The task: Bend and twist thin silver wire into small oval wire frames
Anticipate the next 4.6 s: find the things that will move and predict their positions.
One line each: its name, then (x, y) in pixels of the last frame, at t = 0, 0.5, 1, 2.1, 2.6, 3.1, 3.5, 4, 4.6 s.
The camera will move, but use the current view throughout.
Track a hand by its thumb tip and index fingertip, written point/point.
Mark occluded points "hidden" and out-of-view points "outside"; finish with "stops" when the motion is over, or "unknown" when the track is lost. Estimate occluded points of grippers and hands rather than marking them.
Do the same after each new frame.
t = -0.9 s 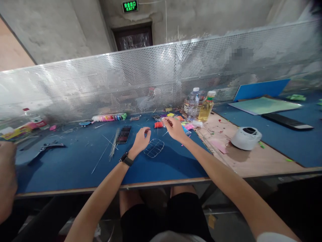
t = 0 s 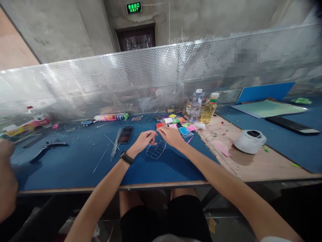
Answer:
thin silver wire piece: (157, 132) (156, 133) (156, 126) (157, 125) (156, 125) (156, 124) (155, 123) (154, 123) (155, 131)
left hand: (157, 133)/(158, 136) (154, 131)/(155, 135) (151, 130)/(152, 130) (152, 131)/(153, 132) (151, 129)/(151, 131) (150, 128)/(150, 130) (147, 127)/(149, 128) (148, 127)/(149, 129) (150, 129)/(153, 132)
right hand: (159, 131)/(157, 131) (158, 133)/(153, 134) (161, 127)/(160, 128) (162, 126)/(161, 125) (161, 127)/(162, 130) (162, 124)/(162, 128) (163, 124)/(161, 126) (163, 125)/(161, 128) (159, 132)/(160, 135)

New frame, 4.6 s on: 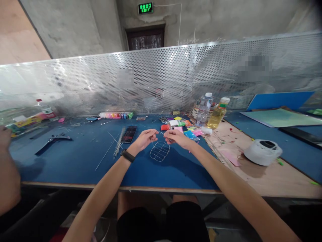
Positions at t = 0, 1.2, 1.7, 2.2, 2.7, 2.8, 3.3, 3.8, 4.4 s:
thin silver wire piece: (160, 132) (160, 127) (161, 126) stops
left hand: (155, 131)/(158, 133) (153, 128)/(154, 132) (156, 130)/(158, 133) (160, 135)/(159, 139) stops
right hand: (164, 134)/(165, 137) (166, 131)/(168, 135) (169, 128)/(170, 131) (172, 126)/(173, 129) (170, 128)/(168, 130) stops

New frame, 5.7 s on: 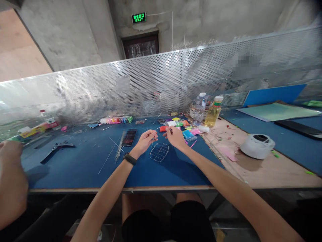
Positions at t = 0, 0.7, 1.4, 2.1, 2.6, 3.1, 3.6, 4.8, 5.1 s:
left hand: (155, 133)/(156, 134) (158, 136)/(160, 136) (153, 131)/(152, 131) (150, 128)/(150, 133) (151, 130)/(152, 133) (153, 131)/(155, 134) (154, 132)/(154, 136) (150, 127)/(151, 134) (154, 130)/(155, 134)

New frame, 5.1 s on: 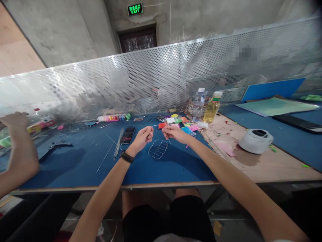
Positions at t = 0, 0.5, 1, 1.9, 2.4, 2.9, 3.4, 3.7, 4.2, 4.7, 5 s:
left hand: (152, 128)/(153, 131) (153, 130)/(154, 134) (152, 130)/(153, 132) (156, 132)/(157, 137) (151, 129)/(152, 131) (150, 127)/(151, 130) (150, 128)/(151, 131) (151, 128)/(152, 131) stops
right hand: (164, 131)/(163, 132) (165, 129)/(164, 130) (165, 128)/(165, 131) (162, 132)/(162, 137) (166, 128)/(162, 129) (165, 132)/(163, 131) (164, 128)/(169, 138) (162, 136)/(167, 142) (165, 135)/(162, 134) (166, 135)/(165, 134) (167, 132)/(164, 131)

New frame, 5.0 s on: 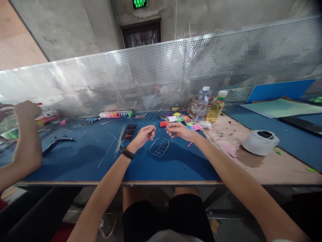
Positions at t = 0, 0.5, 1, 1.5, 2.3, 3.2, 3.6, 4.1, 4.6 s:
oval silver wire grid frame: (159, 147) (159, 147) (159, 147) (159, 147) (159, 147) (159, 147) (159, 146) (162, 143) (160, 136)
thin silver wire piece: (160, 124) (161, 129) (161, 130) (162, 133) (162, 130) stops
left hand: (154, 127)/(155, 130) (158, 131)/(159, 136) (160, 133)/(160, 137) (160, 134)/(161, 139) (160, 131)/(159, 137) (158, 137)/(153, 138) (156, 140)/(154, 142) (160, 136)/(160, 138) (158, 128)/(158, 127)
right hand: (169, 130)/(167, 130) (164, 128)/(164, 134) (163, 128)/(166, 136) (165, 128)/(169, 134) (166, 127)/(168, 133) (168, 127)/(173, 136) (167, 128)/(171, 136) (168, 128)/(167, 134) (165, 130)/(168, 136)

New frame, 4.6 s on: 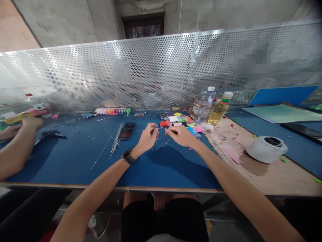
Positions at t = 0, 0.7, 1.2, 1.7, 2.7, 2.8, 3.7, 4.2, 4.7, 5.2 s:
oval silver wire grid frame: (160, 138) (157, 133) (157, 133) (158, 132) (159, 133) (159, 134) (159, 137) (156, 135) (154, 134) (153, 131)
left hand: (158, 129)/(158, 127) (154, 125)/(155, 124) (152, 123)/(153, 126) (150, 124)/(151, 125) (154, 124)/(155, 126) (155, 125)/(155, 128) (159, 128)/(159, 130) (155, 125)/(150, 128) (153, 124)/(151, 126) (149, 121)/(147, 124)
right hand: (166, 131)/(168, 137) (164, 130)/(159, 130) (165, 129)/(161, 129) (166, 130)/(165, 128) (166, 126)/(167, 125) (166, 126)/(167, 125) (161, 131)/(164, 135) (160, 134)/(156, 130) (159, 136)/(157, 131) (162, 133)/(163, 123)

